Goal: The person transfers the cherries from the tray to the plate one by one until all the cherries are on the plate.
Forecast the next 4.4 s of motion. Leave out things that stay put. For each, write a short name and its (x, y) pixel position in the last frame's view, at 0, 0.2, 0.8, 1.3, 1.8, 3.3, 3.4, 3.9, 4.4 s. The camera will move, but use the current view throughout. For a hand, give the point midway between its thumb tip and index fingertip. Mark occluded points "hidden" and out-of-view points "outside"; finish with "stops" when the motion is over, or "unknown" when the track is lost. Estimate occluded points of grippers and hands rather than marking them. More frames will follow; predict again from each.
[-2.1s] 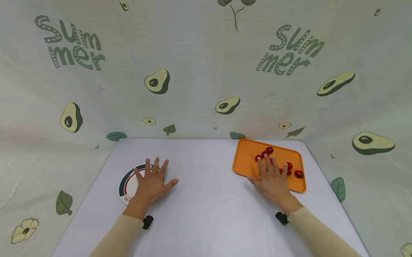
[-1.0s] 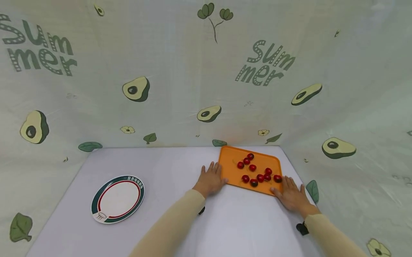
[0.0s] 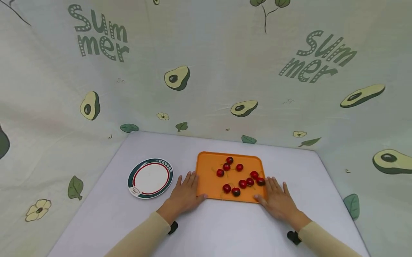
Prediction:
white plate with green rim: (151, 178) (151, 178) (151, 178) (151, 178) (151, 178) (154, 179) (156, 179) (161, 177) (162, 178)
left hand: (202, 188) (198, 191) stops
right hand: (263, 190) (259, 193) (258, 193) (257, 195) unknown

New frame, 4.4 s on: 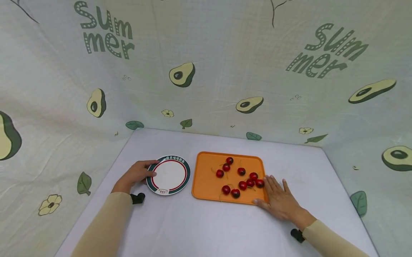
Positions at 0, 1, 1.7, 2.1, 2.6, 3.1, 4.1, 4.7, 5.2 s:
red cherry: (241, 171) (241, 171) (241, 170) (240, 169) (234, 164) (213, 161) (184, 163) stops

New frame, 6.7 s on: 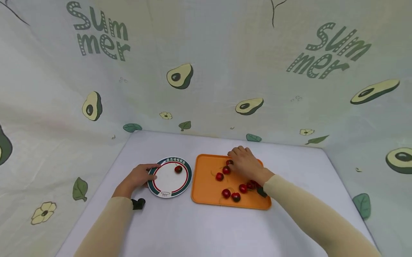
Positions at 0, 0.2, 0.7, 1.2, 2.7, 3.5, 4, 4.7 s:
red cherry: (227, 170) (227, 170) (230, 171) (231, 172) (186, 167) (183, 170) stops
right hand: (230, 162) (230, 166) (231, 173) (232, 175) (187, 169) (184, 171) (206, 163) (230, 165)

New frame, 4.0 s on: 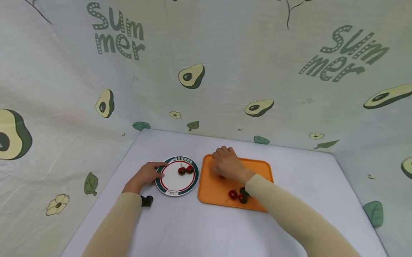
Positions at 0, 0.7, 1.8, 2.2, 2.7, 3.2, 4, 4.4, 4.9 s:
red cherry: (237, 164) (237, 164) (235, 161) (227, 161) (214, 163) (197, 170) (193, 167) (188, 160) (186, 161)
right hand: (215, 163) (238, 166) (237, 164) (228, 164) (215, 165) (199, 172) (194, 170) (190, 163) (187, 163)

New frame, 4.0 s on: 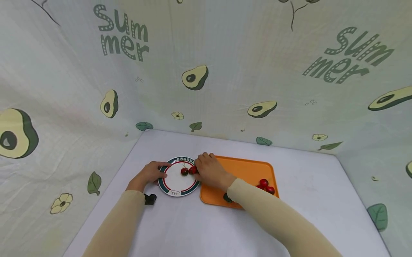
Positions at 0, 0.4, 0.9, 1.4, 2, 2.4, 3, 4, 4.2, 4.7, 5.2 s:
red cherry: (196, 168) (190, 161) (187, 161) (186, 162) stops
red cherry: (226, 176) (226, 176) (226, 176) (226, 176) (226, 176) (226, 176) (227, 177) (216, 168) (211, 168) (193, 172) (188, 178)
right hand: (196, 171) (193, 164) (189, 164) (188, 164) (213, 161) (227, 170) (227, 180) (217, 170) (211, 170) (196, 175) (189, 178)

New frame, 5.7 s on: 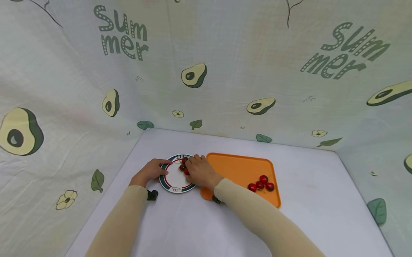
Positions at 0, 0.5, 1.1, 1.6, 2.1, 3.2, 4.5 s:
red cherry: (235, 194) (235, 194) (235, 194) (235, 193) (235, 192) (228, 178) (204, 168)
right hand: (188, 172) (191, 172) (216, 168) (232, 186) (235, 195) (228, 181) (204, 169)

